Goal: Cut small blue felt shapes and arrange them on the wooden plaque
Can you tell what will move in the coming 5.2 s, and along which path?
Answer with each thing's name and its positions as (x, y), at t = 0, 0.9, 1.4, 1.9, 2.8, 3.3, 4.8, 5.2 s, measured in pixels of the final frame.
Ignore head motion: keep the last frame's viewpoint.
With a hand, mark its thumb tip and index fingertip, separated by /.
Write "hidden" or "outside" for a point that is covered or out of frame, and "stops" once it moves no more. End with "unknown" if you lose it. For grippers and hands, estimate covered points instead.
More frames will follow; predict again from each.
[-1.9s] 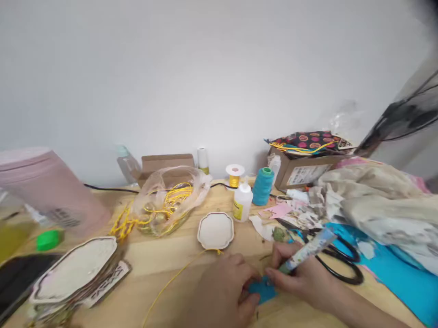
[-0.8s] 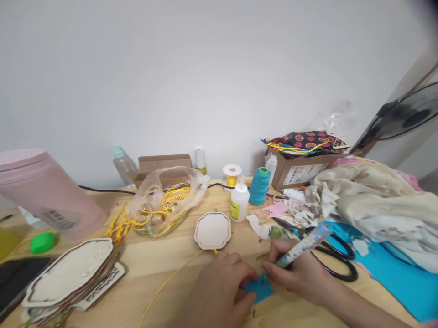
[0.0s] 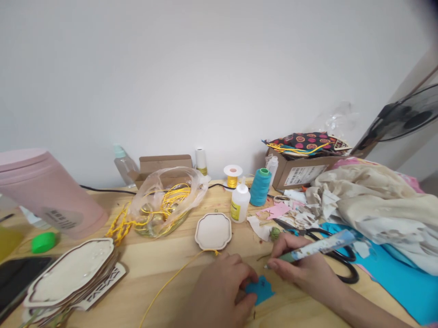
blue patterned pen: (314, 249) (311, 255) (313, 254) (311, 253) (310, 263) (307, 259) (313, 248) (309, 235)
small blue felt piece: (260, 291) (261, 296) (261, 295) (261, 296) (261, 296) (262, 296) (260, 288) (253, 279)
left hand: (249, 297)/(258, 287) (249, 301)/(260, 294) (248, 303)/(256, 287) (248, 300)/(259, 292) (247, 300)/(259, 294) (249, 300)/(260, 294) (249, 293)/(251, 298) (240, 283)/(242, 287)
right hand: (266, 257)/(279, 264) (270, 274)/(280, 281) (266, 262)/(266, 267) (272, 267)/(278, 273) (266, 281)/(277, 288) (267, 279)/(278, 284) (267, 262)/(280, 271) (267, 239)/(278, 251)

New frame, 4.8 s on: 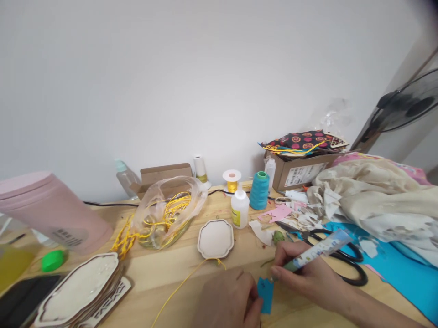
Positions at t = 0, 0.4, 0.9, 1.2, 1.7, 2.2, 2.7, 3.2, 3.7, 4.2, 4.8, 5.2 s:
blue patterned pen: (315, 251) (310, 238) (301, 237) (297, 249) (297, 251) (296, 257) (297, 261) (293, 259) stops
small blue felt piece: (265, 295) (256, 286) stops
left hand: (254, 301)/(257, 306) (244, 291)/(246, 296) (255, 315)/(255, 287) (261, 309)/(252, 287) (248, 299)/(250, 280) (248, 299)/(249, 281) (247, 303)/(252, 289) (247, 299)/(250, 288) (246, 296)/(250, 285) (247, 298)/(250, 287) stops
right hand: (270, 268)/(283, 277) (267, 244)/(280, 256) (261, 257)/(275, 265) (259, 263)/(270, 271) (259, 264)/(268, 272) (258, 274)/(268, 281) (258, 276)/(266, 285) (257, 275)/(263, 283) stops

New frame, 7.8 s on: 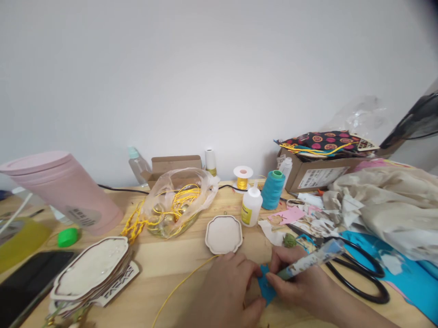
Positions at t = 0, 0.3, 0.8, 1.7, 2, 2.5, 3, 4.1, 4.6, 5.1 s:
blue patterned pen: (309, 261) (308, 262) (308, 263) (308, 263) (308, 262) (307, 264) (309, 260) (323, 274) (314, 263) (314, 262)

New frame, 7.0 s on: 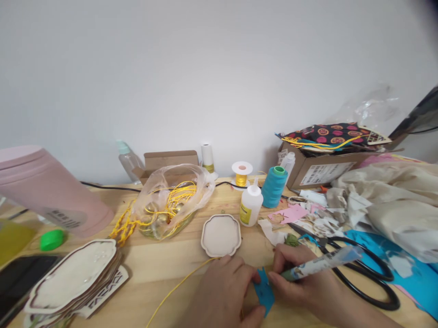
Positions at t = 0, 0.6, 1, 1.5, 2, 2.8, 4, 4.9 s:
blue patterned pen: (319, 264) (321, 263) (319, 263) (318, 264) (317, 265) (315, 266) (316, 264) (324, 257)
right hand: (268, 273)/(282, 285) (267, 272)/(285, 284) (267, 275)/(287, 285) (266, 275)/(284, 288) (269, 278)/(283, 289) (267, 278)/(281, 287) (267, 273)/(280, 284) (272, 264)/(289, 278)

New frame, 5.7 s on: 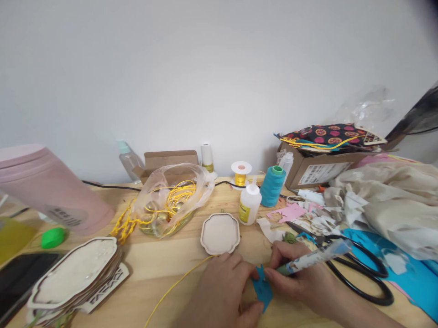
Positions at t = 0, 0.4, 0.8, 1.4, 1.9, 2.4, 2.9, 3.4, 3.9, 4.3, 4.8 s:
right hand: (265, 269)/(277, 280) (265, 266)/(281, 278) (266, 268)/(282, 280) (267, 268)/(282, 280) (267, 267)/(282, 279) (267, 268)/(284, 279) (266, 273)/(283, 283) (267, 274)/(284, 286) (267, 276)/(281, 287) (266, 275)/(279, 284) (266, 276)/(278, 285)

